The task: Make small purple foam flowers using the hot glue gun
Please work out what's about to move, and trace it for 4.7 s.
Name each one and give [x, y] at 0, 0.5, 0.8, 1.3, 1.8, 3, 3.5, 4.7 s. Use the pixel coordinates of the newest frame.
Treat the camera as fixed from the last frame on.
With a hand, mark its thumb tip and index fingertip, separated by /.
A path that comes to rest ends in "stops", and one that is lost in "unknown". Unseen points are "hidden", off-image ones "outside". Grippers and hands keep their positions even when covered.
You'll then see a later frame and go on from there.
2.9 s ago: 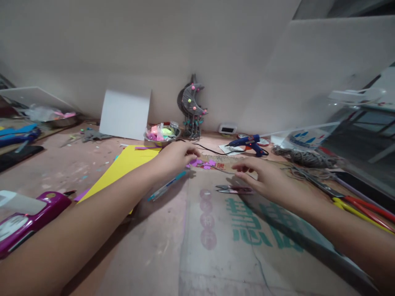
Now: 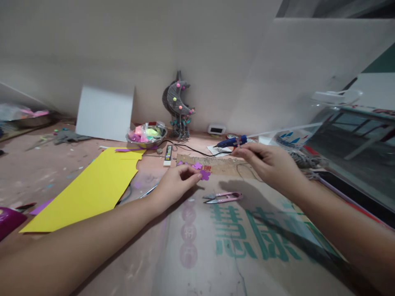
purple foam flower: [205, 175] [201, 174] [199, 172] [202, 174] [201, 173] [204, 174] [198, 171] [199, 172]
short grey yarn strand: [238, 167] [214, 197] [241, 191] stops
blue hot glue gun: [235, 141] [235, 141] [235, 141] [236, 142] [237, 141] [224, 159] [244, 172] [236, 182]
pink thread snips: [223, 198] [235, 219] stops
right hand: [237, 151]/[234, 159] [222, 190]/[224, 201] [221, 186]/[220, 186] [239, 151]/[239, 145] [231, 148]/[232, 152] [210, 169]/[211, 171] [235, 176]/[230, 184] [225, 188]/[231, 192]

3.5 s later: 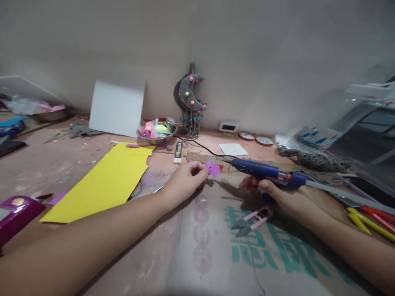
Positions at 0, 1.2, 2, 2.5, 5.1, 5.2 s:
blue hot glue gun: [268, 173] [257, 184] [257, 185] [259, 185] [253, 141] [253, 141]
right hand: [255, 178]/[248, 186] [242, 190]/[248, 195] [241, 192]/[243, 190] [241, 191]/[235, 179] [259, 153]/[260, 148] [266, 159]/[267, 148]

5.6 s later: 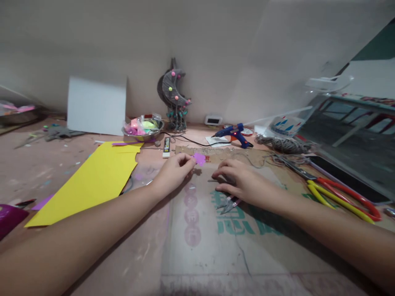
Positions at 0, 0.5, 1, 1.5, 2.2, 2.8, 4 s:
short grey yarn strand: [213, 181] [209, 177] [206, 172] [202, 168] [200, 165] hidden hidden
right hand: [216, 185]/[214, 180] [210, 167]/[209, 170] [205, 164]/[207, 164] [206, 160]/[211, 159] [206, 159]/[207, 156] [208, 156]/[209, 160] [204, 161]/[208, 163]

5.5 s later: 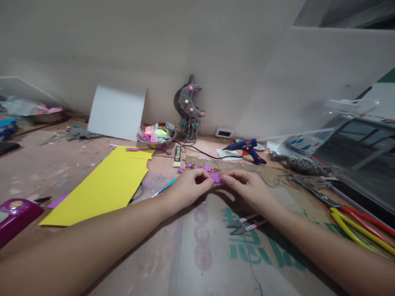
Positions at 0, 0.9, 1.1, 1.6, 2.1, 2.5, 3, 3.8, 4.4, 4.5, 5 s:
purple foam flower: [215, 177] [216, 177] [217, 177] [216, 175] [212, 173] [213, 173] [215, 174] [216, 193] [220, 187] stops
short grey yarn strand: [272, 183] [265, 182] [267, 182] [267, 182] [248, 171] [234, 173] [263, 174] [252, 172] [260, 174] stops
left hand: [213, 181]/[210, 187] [214, 181]/[212, 187] [215, 179]/[214, 188] [214, 179]/[210, 184] [211, 177]/[206, 182] [212, 179]/[208, 184] [213, 180]/[208, 185] [215, 187]/[221, 189] [216, 184]/[213, 188] [217, 186]/[213, 188] [218, 184]/[216, 189]
right hand: [221, 176]/[219, 180] [217, 181]/[219, 186] [218, 180]/[220, 186] [218, 179]/[217, 185] [267, 147]/[259, 157] [241, 175]/[242, 176] [224, 176]/[221, 179] [219, 191]/[223, 202] [223, 181]/[227, 191] [225, 179]/[227, 190] [224, 183]/[224, 192]

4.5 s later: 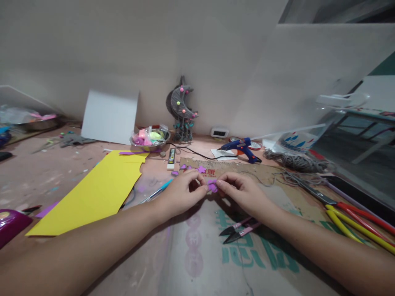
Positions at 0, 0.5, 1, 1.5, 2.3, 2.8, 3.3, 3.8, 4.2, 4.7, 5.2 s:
short grey yarn strand: [250, 173] [247, 174] [247, 174] [244, 171] [240, 174] [221, 182] [246, 173] [246, 176] [248, 175] [226, 178] [228, 178]
right hand: [215, 180]/[218, 191] [215, 184]/[215, 193] [216, 181]/[218, 194] [217, 180]/[214, 182] [216, 191]/[214, 195] [227, 176]/[218, 177] [217, 184]/[213, 191] [214, 188]/[212, 193] [217, 190]/[213, 195] [238, 156]/[237, 166] [230, 161]/[234, 174]

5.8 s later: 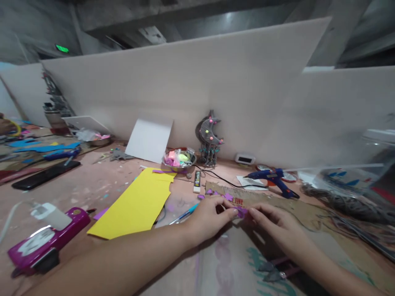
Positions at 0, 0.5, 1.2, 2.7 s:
purple foam flower: [242, 213] [242, 217] [238, 208] [234, 204]
short grey yarn strand: [281, 210] [259, 216] [233, 223] [258, 227]
left hand: [238, 212]/[236, 215] [234, 199]/[238, 206] [235, 207]/[234, 211] [231, 202]/[228, 207]
right hand: [246, 209]/[245, 216] [247, 210]/[246, 218] [252, 217]/[238, 202] [271, 187]/[273, 183]

